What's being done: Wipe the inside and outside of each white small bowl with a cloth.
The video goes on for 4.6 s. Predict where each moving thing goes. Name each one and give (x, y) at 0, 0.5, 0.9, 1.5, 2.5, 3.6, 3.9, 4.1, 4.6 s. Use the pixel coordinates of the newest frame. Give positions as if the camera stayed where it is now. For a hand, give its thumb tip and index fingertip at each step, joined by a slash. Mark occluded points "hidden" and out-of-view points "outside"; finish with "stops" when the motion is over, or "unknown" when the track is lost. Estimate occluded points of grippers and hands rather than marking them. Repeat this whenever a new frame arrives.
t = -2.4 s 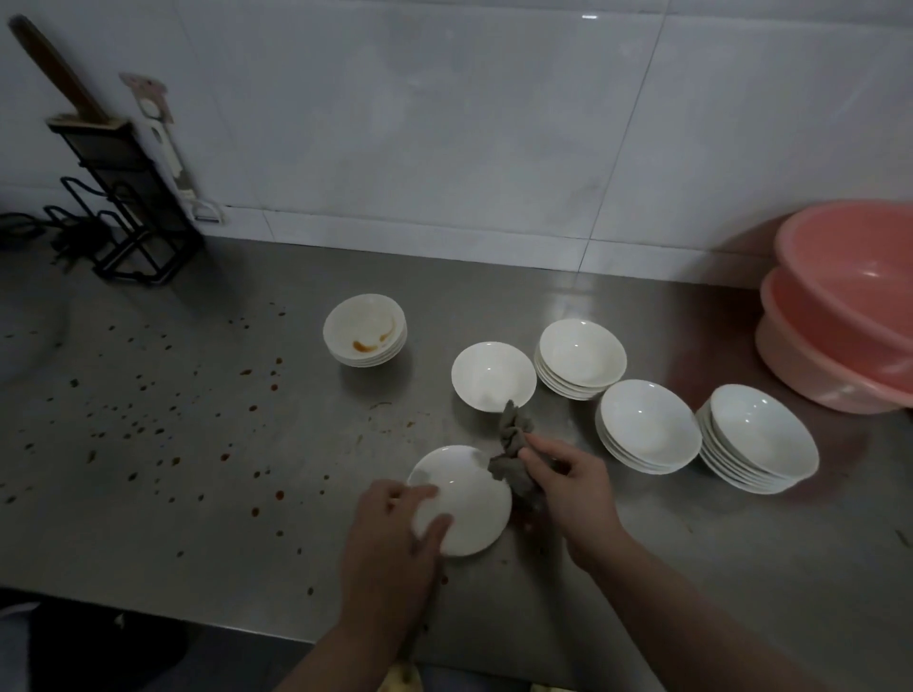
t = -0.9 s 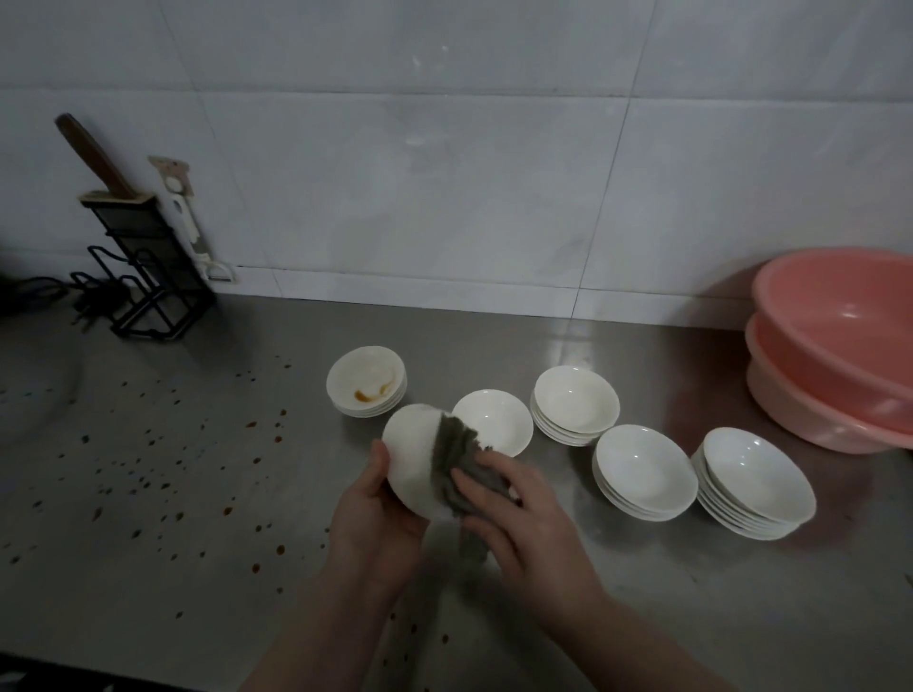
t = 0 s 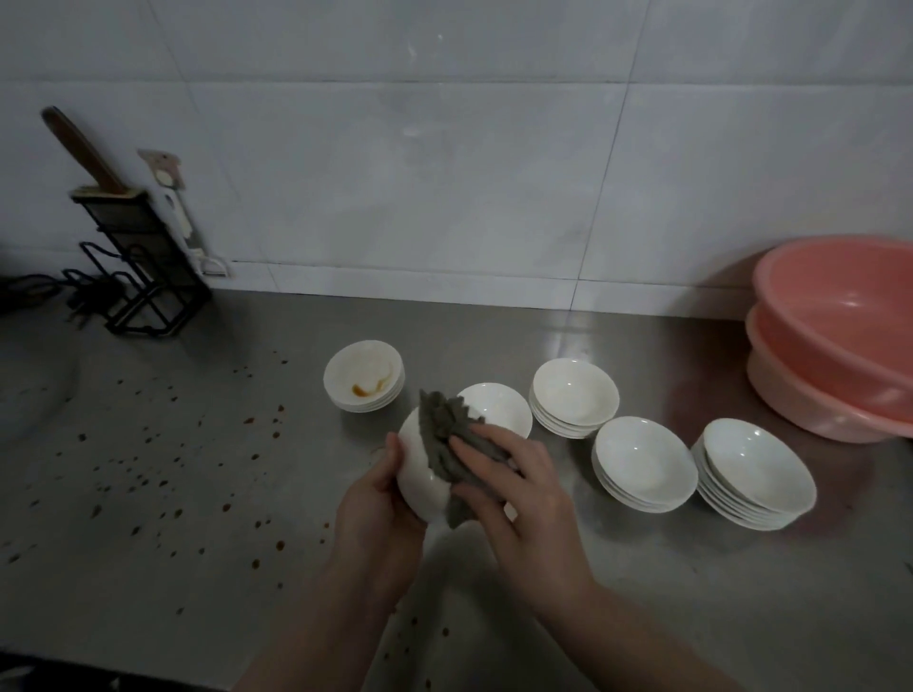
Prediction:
gray cleaning cloth: (454, 445) (507, 462) (527, 518) (567, 452) (481, 416) (534, 502) (490, 485) (467, 497) (459, 492)
small white bowl: (434, 465) (447, 475) (475, 481) (481, 441) (487, 407) stops
small white bowl: (364, 372) (364, 372) (364, 372) (364, 372) (364, 372) (479, 527) (472, 517) (478, 515) (471, 529)
left hand: (393, 434)/(441, 427) (410, 443)/(437, 456) (507, 535)/(518, 509) (443, 448)/(437, 428) (350, 390)/(339, 380) (442, 528)/(438, 518) (438, 519)/(447, 505) (444, 521)/(464, 515) (442, 515)/(461, 508)
right hand: (467, 480)/(456, 436) (507, 445)/(491, 441) (509, 498)/(508, 482) (552, 453)/(555, 437) (481, 412)/(473, 400) (539, 486)/(525, 458) (478, 510)/(480, 488) (459, 508)/(455, 499) (468, 523)/(467, 504)

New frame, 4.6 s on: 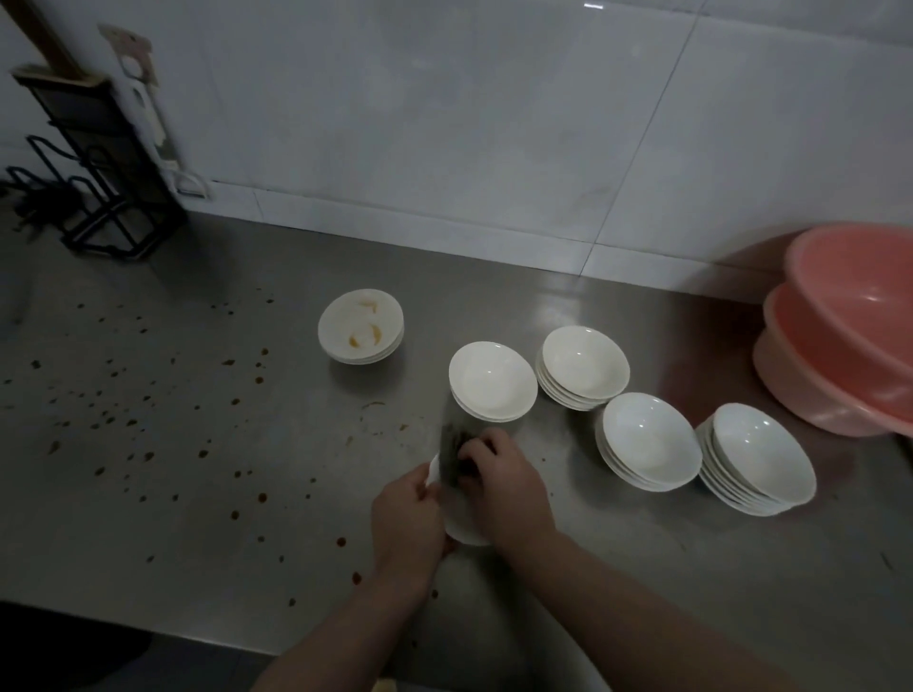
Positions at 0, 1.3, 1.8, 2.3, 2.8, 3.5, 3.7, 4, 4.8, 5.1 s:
gray cleaning cloth: (456, 457) (576, 445) (513, 417) (535, 404) (500, 389) (577, 417) (566, 459) (567, 432) (537, 424) (502, 390)
small white bowl: (468, 495) (464, 461) (471, 438) (478, 377) (484, 424) (509, 407) (503, 453) (491, 387) (492, 377) (496, 376)
left hand: (438, 479)/(460, 474) (446, 434)/(461, 441) (445, 412)/(471, 412) (416, 360)/(464, 353) (475, 400)/(504, 404) (481, 401)/(465, 358) (455, 458)/(463, 432) (444, 395)/(449, 372) (464, 385)/(450, 366) (344, 338)/(333, 334)
right hand: (463, 489)/(464, 469) (583, 426)/(573, 405) (510, 409)/(497, 412) (541, 432)/(537, 389) (506, 404)/(492, 372) (554, 425)/(550, 398) (543, 463)/(542, 445) (561, 410)/(558, 396) (543, 391)/(537, 372) (498, 375)/(500, 355)

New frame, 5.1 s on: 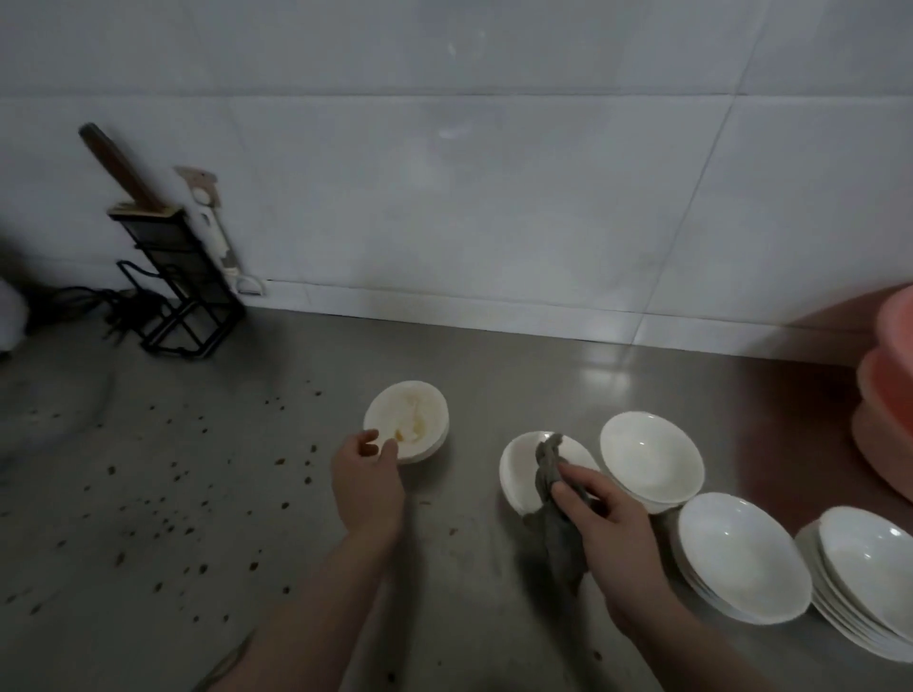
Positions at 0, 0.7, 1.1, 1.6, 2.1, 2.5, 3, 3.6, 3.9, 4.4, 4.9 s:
gray cleaning cloth: (558, 507) (501, 522) (596, 560) (533, 592) (517, 596) (526, 588) (603, 613) (579, 603) (539, 563) (564, 584) (546, 530)
small white bowl: (407, 419) (415, 425) (449, 497) (522, 620) (522, 623) (519, 608) (523, 605) (506, 593) (504, 589) (493, 533) (502, 558)
left hand: (389, 440)/(378, 436) (381, 428)/(373, 419) (406, 520)/(404, 494) (481, 628)/(495, 599) (479, 634)/(508, 623) (474, 614)/(482, 594) outside/(552, 675) (469, 574)/(497, 574) (484, 564)/(515, 560) (437, 517)/(482, 509) (460, 534)/(500, 530)
right hand: (553, 487)/(553, 466) (501, 494)/(499, 475) (585, 542)/(601, 500) (541, 604)/(529, 570) (549, 623)/(531, 594) (547, 593)/(523, 574) (599, 590)/(599, 562) (564, 550)/(546, 535) (530, 555)/(519, 520) (565, 581)/(561, 571) (546, 541)/(541, 520)

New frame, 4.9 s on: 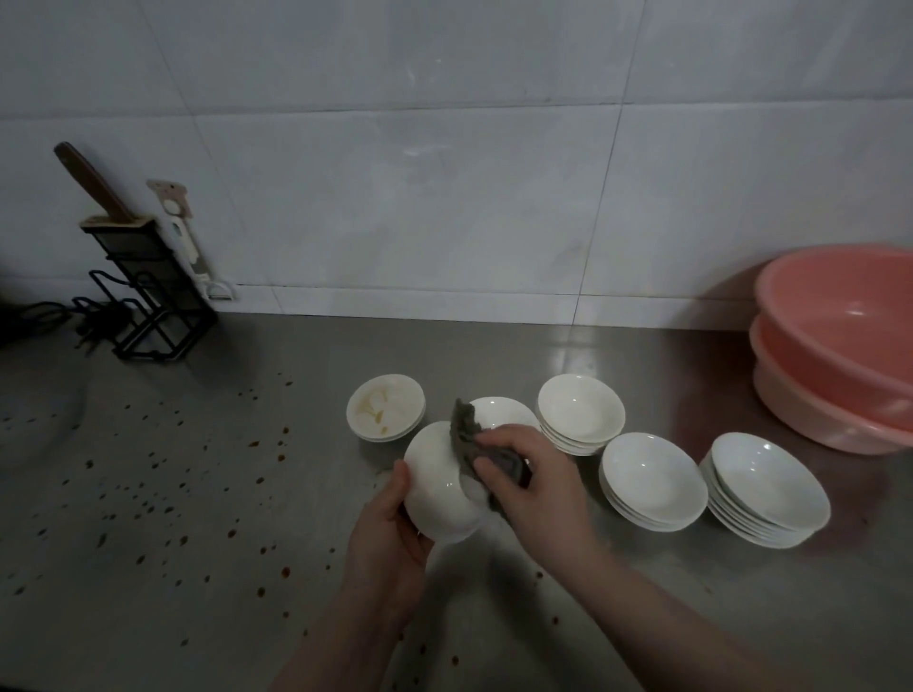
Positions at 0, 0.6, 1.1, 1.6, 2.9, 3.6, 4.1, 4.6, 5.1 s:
gray cleaning cloth: (478, 449) (518, 474) (517, 511) (548, 518) (495, 459) (467, 474) (504, 455) (466, 525) (467, 556)
small white bowl: (447, 482) (452, 458) (459, 468) (489, 480) (496, 425) stops
small white bowl: (385, 407) (385, 407) (385, 407) (385, 407) (385, 407) (394, 407) (404, 428) (467, 552) (464, 552)
left hand: (409, 461)/(443, 457) (407, 447)/(438, 430) (489, 502)/(496, 493) (434, 482)/(430, 455) (365, 424)/(354, 413) (362, 410)/(356, 404) (365, 445)/(356, 434) (429, 555)/(442, 543) (432, 556)/(449, 563)
right hand: (479, 458)/(474, 441) (513, 438)/(503, 431) (499, 453)/(499, 465) (524, 495)/(534, 485) (478, 439)/(487, 429) (450, 451)/(459, 442) (506, 436)/(510, 432) (484, 557)/(477, 534) (479, 563)/(469, 552)

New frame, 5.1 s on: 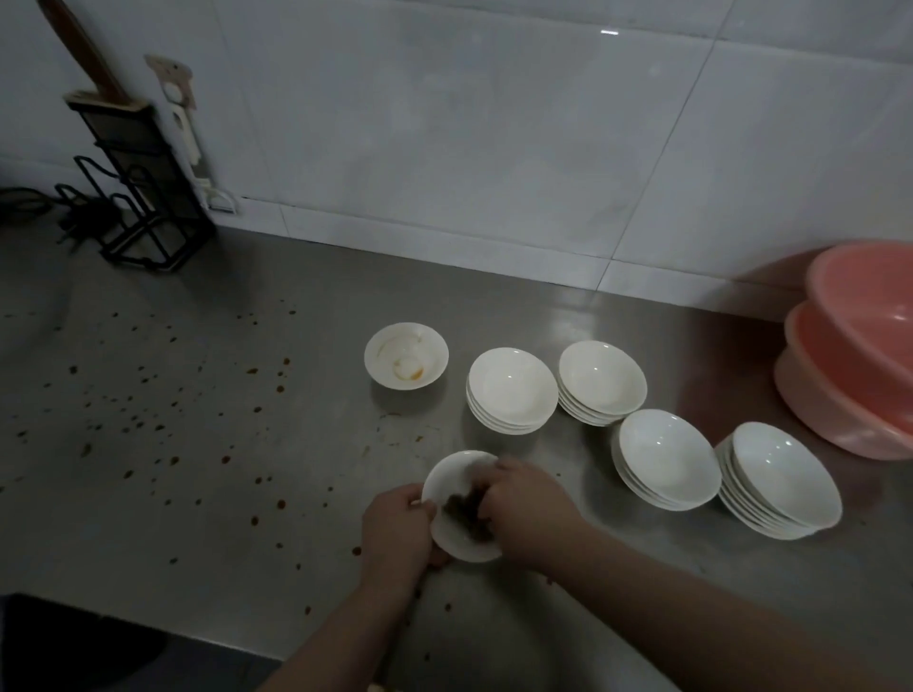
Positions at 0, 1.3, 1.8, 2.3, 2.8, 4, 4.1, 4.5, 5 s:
gray cleaning cloth: (468, 511) (548, 446) (517, 446) (465, 429) (513, 381) (582, 449) (587, 437) (578, 429) (511, 401)
small white bowl: (468, 507) (461, 480) (461, 455) (460, 431) (485, 436) (514, 439) (510, 406) (511, 384) (514, 381)
left hand: (435, 507)/(453, 516) (481, 488)/(486, 487) (425, 448)/(439, 441) (428, 416)/(452, 401) (454, 409)/(474, 400) (482, 438)/(474, 414) (483, 408)/(473, 386) (495, 385)/(488, 365) (390, 361)/(353, 357)
right hand: (481, 519)/(470, 507) (547, 453)/(559, 425) (510, 415)/(500, 410) (476, 455)/(466, 438) (518, 401)/(514, 375) (557, 451)/(570, 433) (569, 437)/(579, 418) (564, 420)/(574, 401) (499, 395)/(504, 382)

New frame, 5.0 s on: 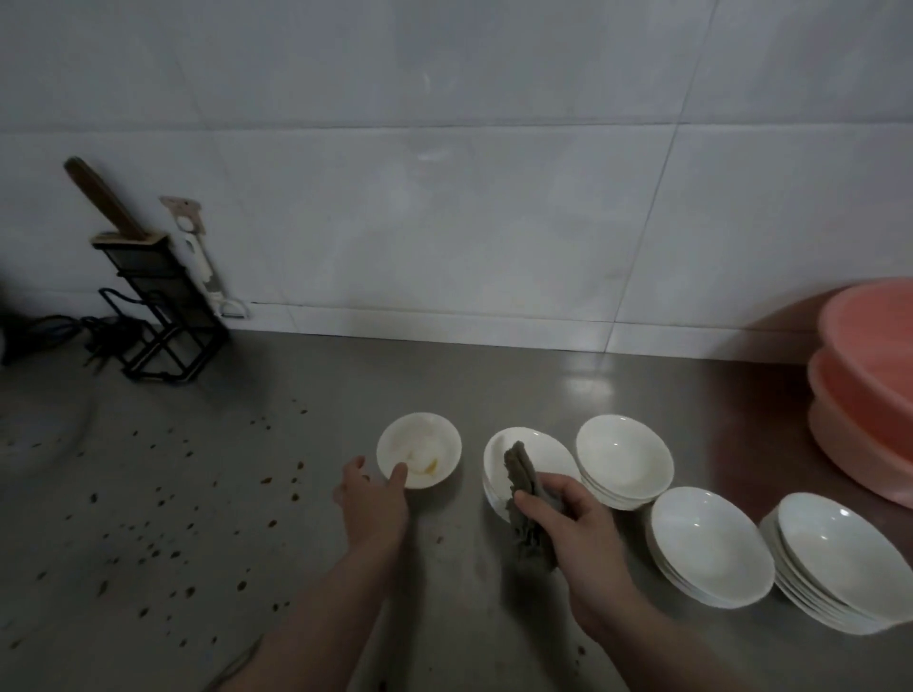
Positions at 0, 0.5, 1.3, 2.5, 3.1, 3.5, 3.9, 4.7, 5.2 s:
gray cleaning cloth: (528, 504) (554, 540) (503, 641) (611, 598) (539, 552) (519, 556) (584, 538) (583, 558) (619, 594)
small white bowl: (419, 449) (439, 497) (501, 617) (521, 610) (509, 596) (501, 553) (535, 573) (529, 521) (558, 572)
left hand: (401, 460)/(364, 457) (405, 523)/(403, 504) (464, 631)/(488, 630) (510, 602)/(522, 613) (489, 573)/(519, 571) (456, 533)/(495, 525) (490, 540)/(513, 531) (550, 558)/(565, 552) (593, 650)/(599, 608)
right hand: (515, 499)/(519, 482) (537, 534)/(543, 517) (497, 636)/(482, 622) (613, 570)/(618, 557) (536, 537)/(525, 518) (543, 597)/(529, 559) (586, 534)/(576, 506) (570, 548)/(576, 536) (591, 573)/(597, 556)

